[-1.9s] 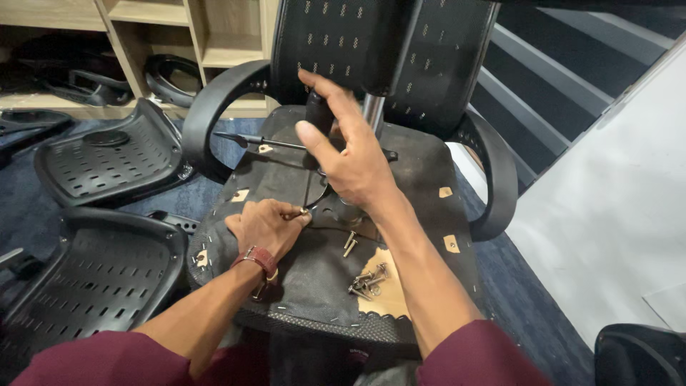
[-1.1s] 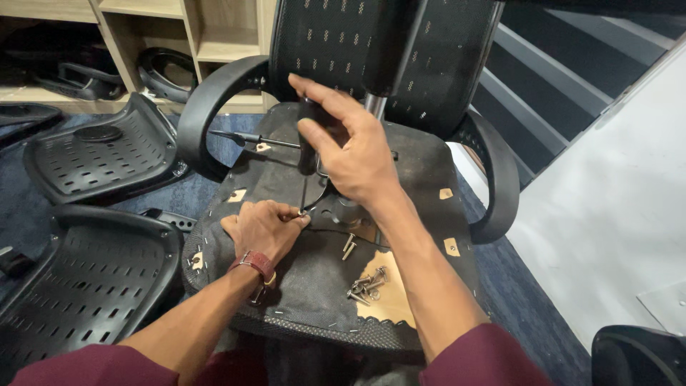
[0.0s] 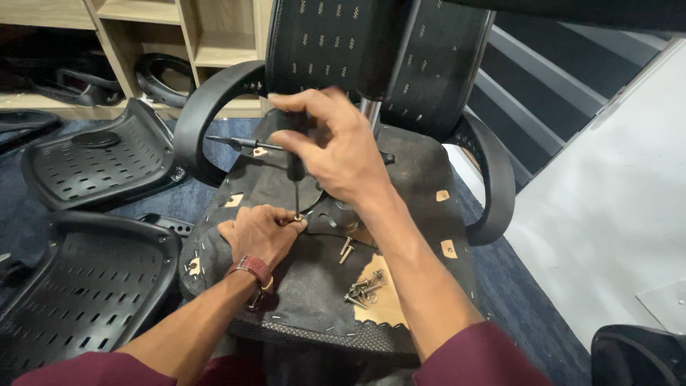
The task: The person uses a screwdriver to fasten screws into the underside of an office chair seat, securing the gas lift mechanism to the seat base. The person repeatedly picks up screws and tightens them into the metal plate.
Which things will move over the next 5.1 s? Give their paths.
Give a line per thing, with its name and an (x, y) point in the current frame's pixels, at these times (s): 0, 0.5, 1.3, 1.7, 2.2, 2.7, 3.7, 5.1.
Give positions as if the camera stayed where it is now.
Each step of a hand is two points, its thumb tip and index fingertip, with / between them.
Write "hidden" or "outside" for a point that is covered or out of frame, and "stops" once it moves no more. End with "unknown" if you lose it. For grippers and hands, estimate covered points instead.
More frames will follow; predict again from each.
right hand: (284, 145)/(282, 108) (293, 133)/(304, 100) (297, 117)/(296, 70) (289, 124)/(278, 75) (269, 143)/(258, 90) (268, 142)/(273, 107) (294, 121)/(283, 79) (286, 139)/(311, 110)

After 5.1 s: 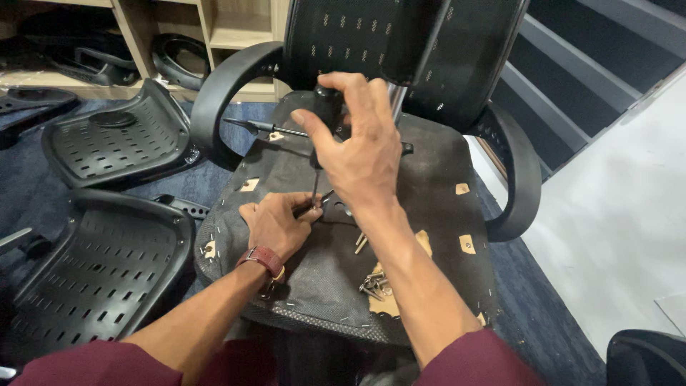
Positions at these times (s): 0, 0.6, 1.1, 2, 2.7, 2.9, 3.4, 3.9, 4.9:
left hand: (319, 210)/(318, 197) (315, 209)/(315, 197) (320, 207)/(318, 197) (312, 225)/(302, 176) (313, 224)/(295, 167) (311, 223)/(294, 167) (312, 221)/(300, 170) stops
right hand: (302, 122)/(329, 92) (312, 117)/(320, 85) (304, 112)/(312, 74) (305, 115)/(292, 76) (320, 113)/(317, 66) (312, 125)/(315, 85) (303, 134)/(301, 84) (318, 116)/(318, 69) (301, 120)/(315, 77)

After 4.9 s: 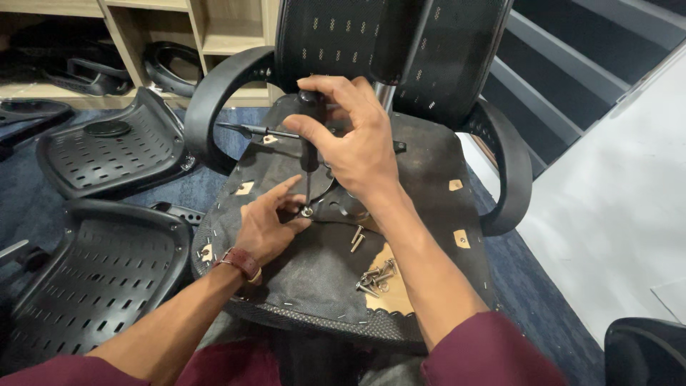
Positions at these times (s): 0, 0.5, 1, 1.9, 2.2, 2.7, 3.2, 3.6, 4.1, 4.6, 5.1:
black-handled screwdriver: (309, 150) (301, 152) (301, 156) (307, 149) (310, 149) (305, 153) (301, 155) (305, 149) (294, 156) (304, 150) (299, 153)
left hand: (306, 224)/(297, 176) (305, 225)/(299, 184) (307, 225)/(299, 178) (307, 224)/(294, 182) (308, 224)/(296, 179) (307, 226)/(295, 181) (307, 225)/(296, 180) (308, 224)/(300, 184) (306, 224)/(298, 181) (309, 222)/(305, 189) (309, 223)/(303, 182)
right hand: (289, 123)/(302, 80) (293, 129)/(284, 82) (290, 145)/(290, 101) (305, 114)/(292, 70) (297, 119)/(296, 62) (293, 116)/(276, 74) (279, 137)/(280, 82) (296, 107)/(295, 77) (273, 133)/(273, 92) (289, 126)/(294, 89) (279, 121)/(275, 78)

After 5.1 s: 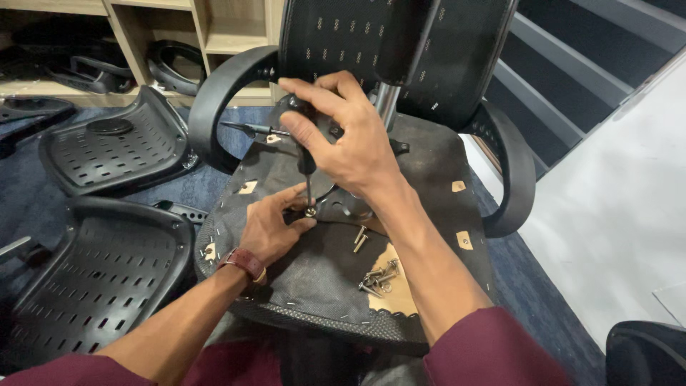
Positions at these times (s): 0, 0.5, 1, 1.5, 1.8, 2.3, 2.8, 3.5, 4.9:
right hand: (285, 121)/(282, 78) (296, 117)/(287, 82) (289, 127)/(283, 86) (300, 133)/(300, 97) (299, 131)/(294, 95) (300, 118)/(294, 74) (311, 116)/(291, 77) (305, 114)/(300, 78) (305, 119)/(311, 95)

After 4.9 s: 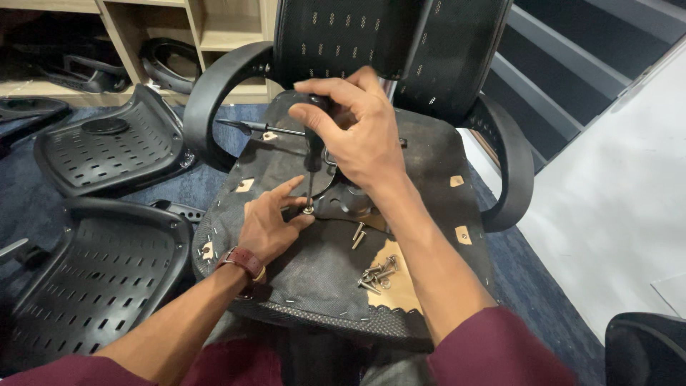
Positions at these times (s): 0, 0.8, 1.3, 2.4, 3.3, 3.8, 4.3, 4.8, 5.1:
right hand: (301, 117)/(307, 92) (303, 125)/(303, 87) (302, 114)/(300, 75) (310, 124)/(318, 98) (302, 123)/(320, 101) (295, 132)/(298, 102) (303, 125)/(307, 91) (306, 105)/(307, 72) (297, 120)/(292, 85)

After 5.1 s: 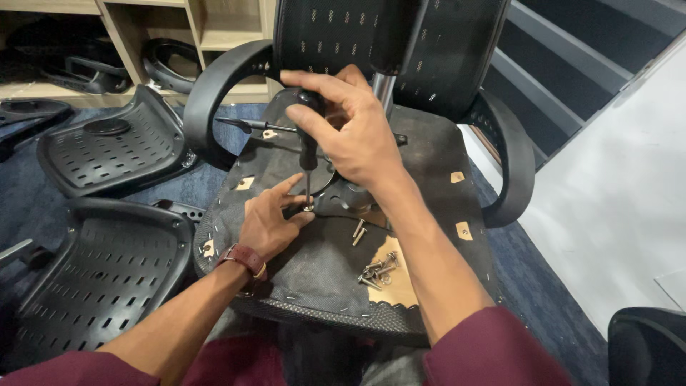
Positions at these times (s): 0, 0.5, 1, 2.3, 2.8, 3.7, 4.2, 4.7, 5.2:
silver screw with washer: (308, 208) (305, 209) (298, 213) (296, 214) (298, 218) (293, 214) stops
left hand: (310, 217)/(299, 170) (309, 179)/(304, 156) (307, 181)/(316, 170) (304, 165)/(319, 154) (301, 164)/(312, 133) (308, 171)/(317, 162) (299, 165)/(317, 158) (309, 176)/(323, 170) (305, 168)/(320, 167)
right hand: (296, 117)/(291, 82) (296, 116)/(304, 87) (285, 142)/(296, 103) (279, 123)/(320, 96) (283, 133)/(279, 93) (260, 124)/(308, 102) (290, 126)/(294, 90) (262, 131)/(277, 93) (263, 118)/(302, 89)

